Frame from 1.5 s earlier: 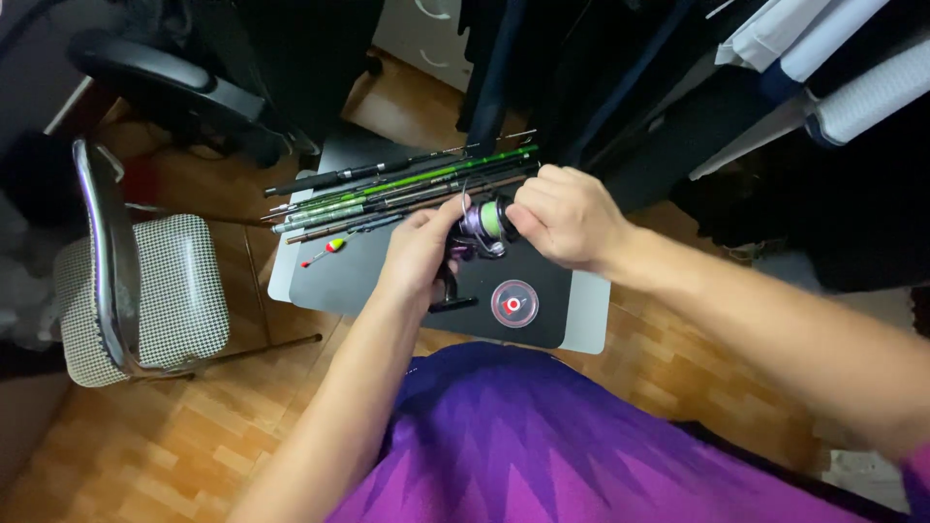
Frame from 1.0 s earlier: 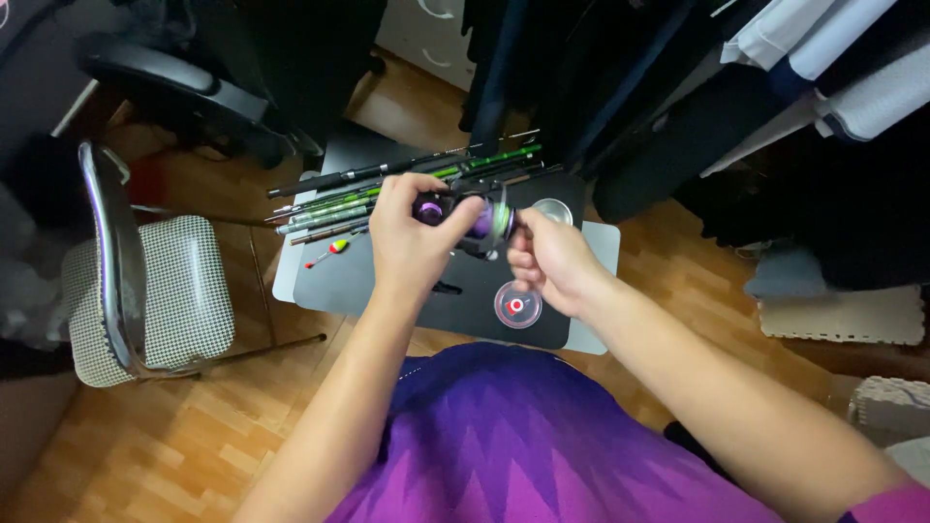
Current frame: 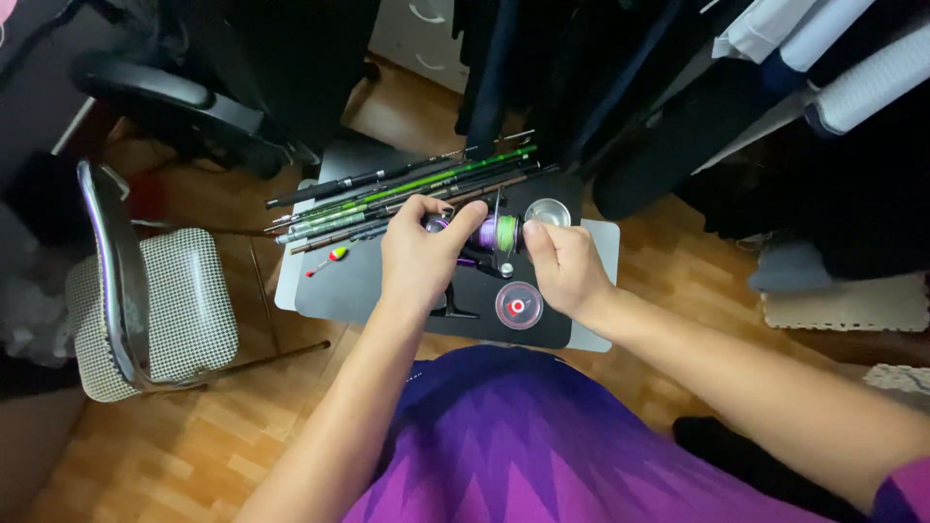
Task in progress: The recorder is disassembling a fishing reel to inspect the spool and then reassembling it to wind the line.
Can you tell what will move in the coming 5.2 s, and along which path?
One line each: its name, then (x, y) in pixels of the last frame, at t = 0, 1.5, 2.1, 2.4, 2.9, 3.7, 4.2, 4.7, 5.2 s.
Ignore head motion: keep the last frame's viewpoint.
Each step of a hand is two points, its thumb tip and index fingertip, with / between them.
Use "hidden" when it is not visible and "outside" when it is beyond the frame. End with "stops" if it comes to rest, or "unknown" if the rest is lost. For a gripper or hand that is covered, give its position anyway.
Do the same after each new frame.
black and purple spinning reel: (480, 232) (518, 181) (496, 98) (499, 87) (490, 115) (477, 127) (440, 117) (470, 131) (481, 151)
left hand: (480, 209)/(449, 223) (512, 217)/(480, 174) (434, 138)/(448, 144) (453, 142)/(461, 151) (435, 136)/(488, 142) (444, 140)/(466, 170) (419, 132)/(440, 157) (454, 153)/(461, 179) (454, 169)/(469, 190)
right hand: (531, 225)/(537, 255) (534, 181)/(548, 142) (566, 161)/(557, 111) (570, 163)/(570, 146) (550, 130)/(572, 42) (557, 121)/(546, 141) (560, 173)/(542, 192) (540, 186)/(535, 214) (582, 144)/(565, 172)

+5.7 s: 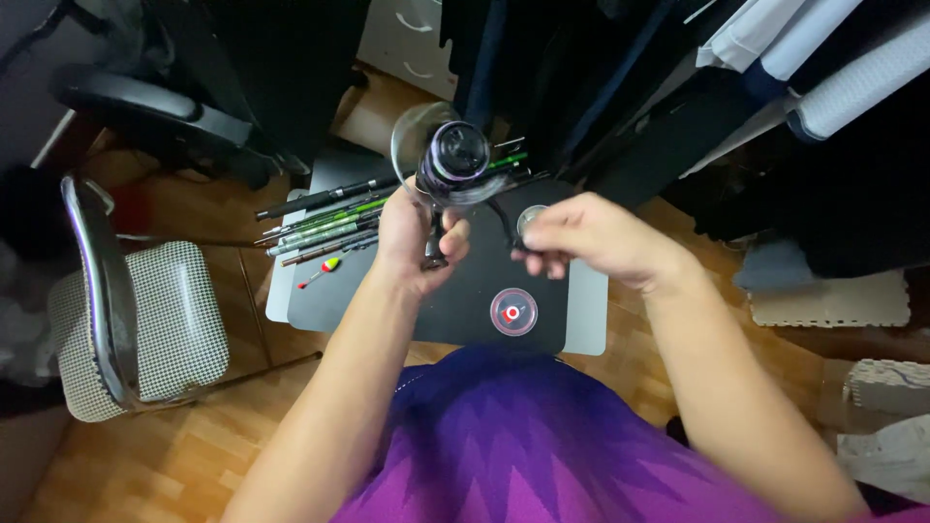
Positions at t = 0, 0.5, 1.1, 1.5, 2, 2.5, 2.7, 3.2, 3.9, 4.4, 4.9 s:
black and purple spinning reel: (452, 166) (479, 183) (487, 181) (490, 189) (512, 195) (515, 199) (515, 200) (510, 209) (539, 193) (539, 193) (524, 201)
left hand: (430, 175)/(447, 197) (418, 165)/(469, 192) (454, 162)/(432, 155) (443, 173)/(455, 174) (490, 209)/(477, 179) (501, 204)/(473, 183) (490, 199)/(477, 181) (446, 171)/(450, 181) (506, 220)/(500, 215) (523, 201)/(480, 155) (495, 194)/(471, 193)
right hand: (527, 237)/(520, 256) (557, 126)/(530, 91) (557, 127)/(502, 139) (551, 164)/(521, 136) (553, 153)/(508, 197) (552, 168)/(522, 189) (553, 169)/(524, 188) (552, 177)/(525, 192) (576, 177)/(529, 211) (582, 178)/(530, 205) (573, 178)/(539, 189)

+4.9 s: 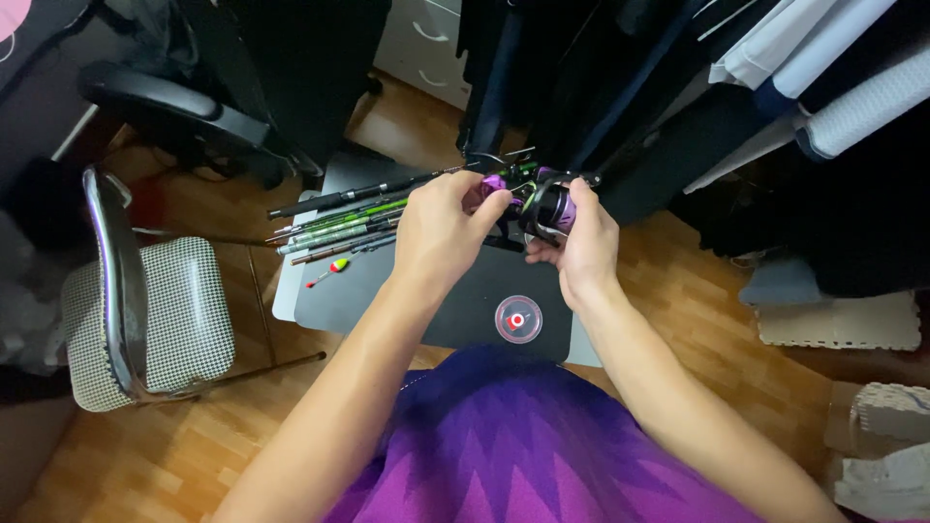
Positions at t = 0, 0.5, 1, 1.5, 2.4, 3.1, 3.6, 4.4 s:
black and purple spinning reel: (533, 203) (526, 206) (521, 222) (519, 237) (523, 229) (554, 143) (501, 141) (499, 153)
left hand: (506, 195)/(482, 194) (480, 185)/(477, 173) (479, 197)/(468, 197) (476, 221)/(467, 219) (470, 216)/(464, 225) (502, 71)/(540, 108) (458, 69)/(492, 73) (456, 86)/(506, 91)
right hand: (582, 183)/(548, 193) (570, 182)/(541, 196) (560, 196)/(537, 214) (551, 210)/(538, 223) (552, 208)/(553, 188) (549, 186)/(649, 95) (620, 92)/(584, 103) (551, 112)/(540, 116)

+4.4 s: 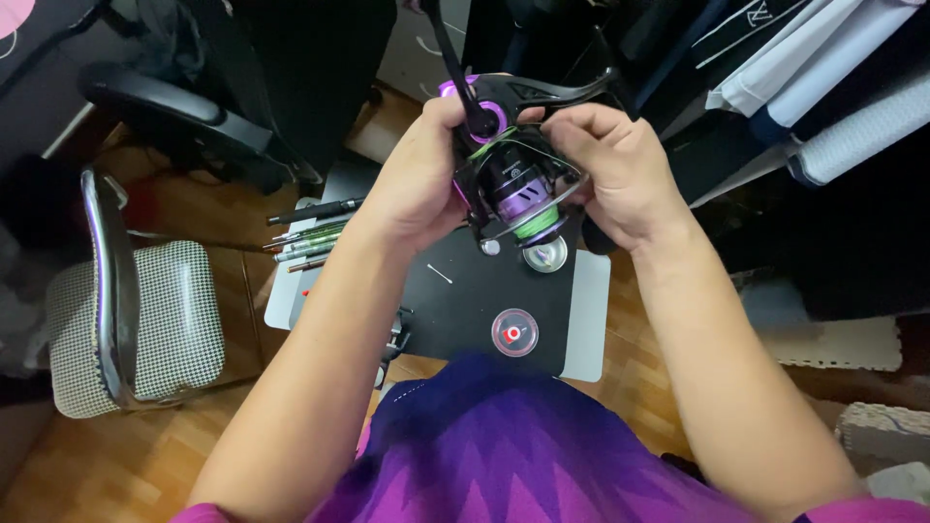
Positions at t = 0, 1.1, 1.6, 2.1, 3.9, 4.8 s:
black and purple spinning reel: (506, 163) (562, 129) (562, 164) (507, 243) (578, 178) (525, 152)
green fishing line: hidden (531, 129) (558, 148) (521, 152) (493, 136) (488, 121)
left hand: (468, 97)/(515, 103) (504, 110)/(489, 150) (535, 109)/(521, 107) (539, 106)/(536, 96) (494, 62)/(493, 89) unknown
right hand: (557, 125)/(546, 128) (584, 139)/(596, 95) (544, 201)/(565, 127) (540, 276)/(519, 191) (635, 210)/(619, 118) (542, 188)/(566, 106)

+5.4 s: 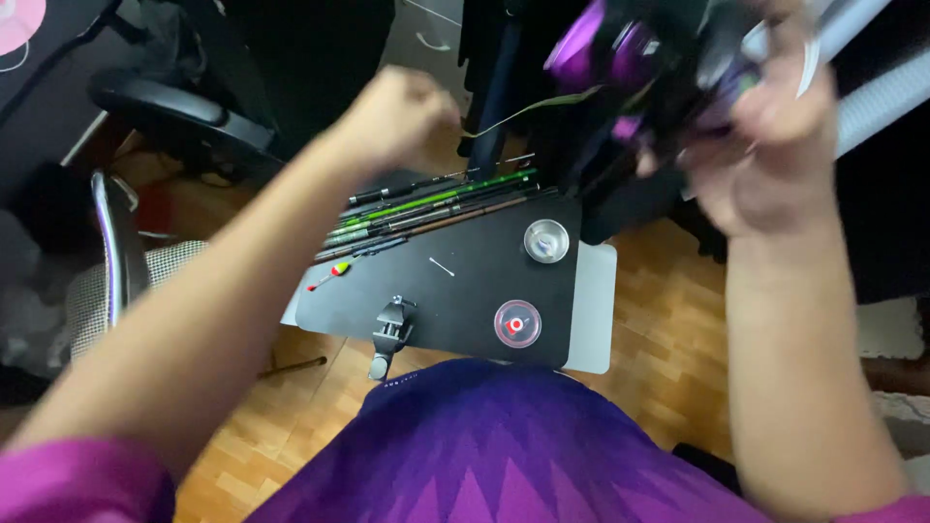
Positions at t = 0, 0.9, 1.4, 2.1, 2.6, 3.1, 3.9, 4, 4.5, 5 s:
black and purple spinning reel: (661, 70) (649, 45) (550, 139) (708, 32) (536, 122) (614, 109) (628, 38) (631, 36) (667, 77) (574, 197)
green fishing line: (530, 108) (617, 40) (603, 58) (579, 87) (570, 43) (485, 23) (588, 38) (589, 29) (565, 71) (540, 112)
left hand: (446, 108)/(454, 120) (585, 100)/(586, 54) unknown
right hand: (727, 103)/(723, 9) (718, 32)/(696, 8) (584, 173)/(599, 79) (765, 26)/outside (562, 154)/(589, 59) (677, 141)/(682, 10) (699, 18)/outside (699, 18)/outside (617, 107)/outside (635, 230)/(593, 108)

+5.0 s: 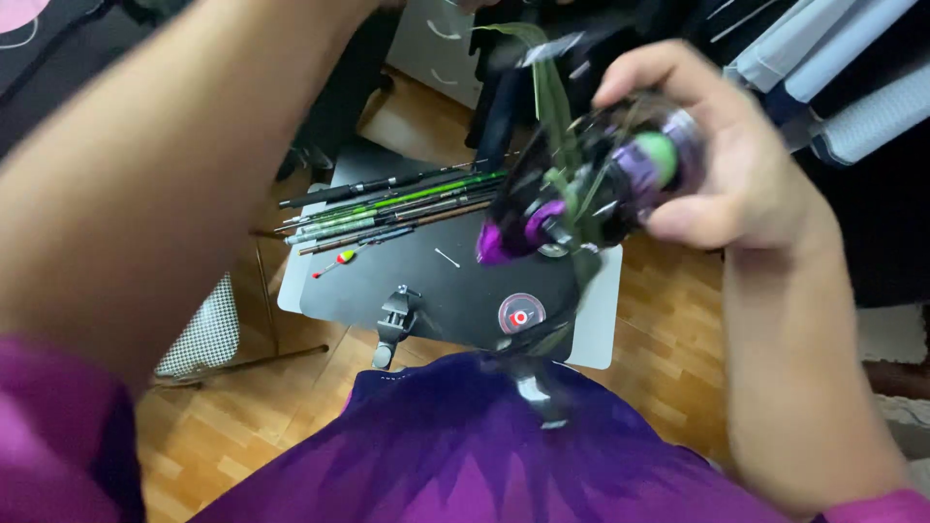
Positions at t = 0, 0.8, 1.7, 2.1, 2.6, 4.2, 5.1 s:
black and purple spinning reel: (589, 189) (852, 4) (706, 48) (545, 123) (652, 91) (689, 24) (676, 41)
green fishing line: (552, 102) (561, 139) (658, 26) hidden hidden (462, 274) hidden
left hand: outside (377, 270)/(364, 306) (637, 48)/(639, 45) unknown
right hand: (651, 223)/(610, 97) outside (781, 18)/(747, 10) (576, 156)/(602, 49) (731, 120)/(716, 18) (801, 8)/outside (668, 43)/outside

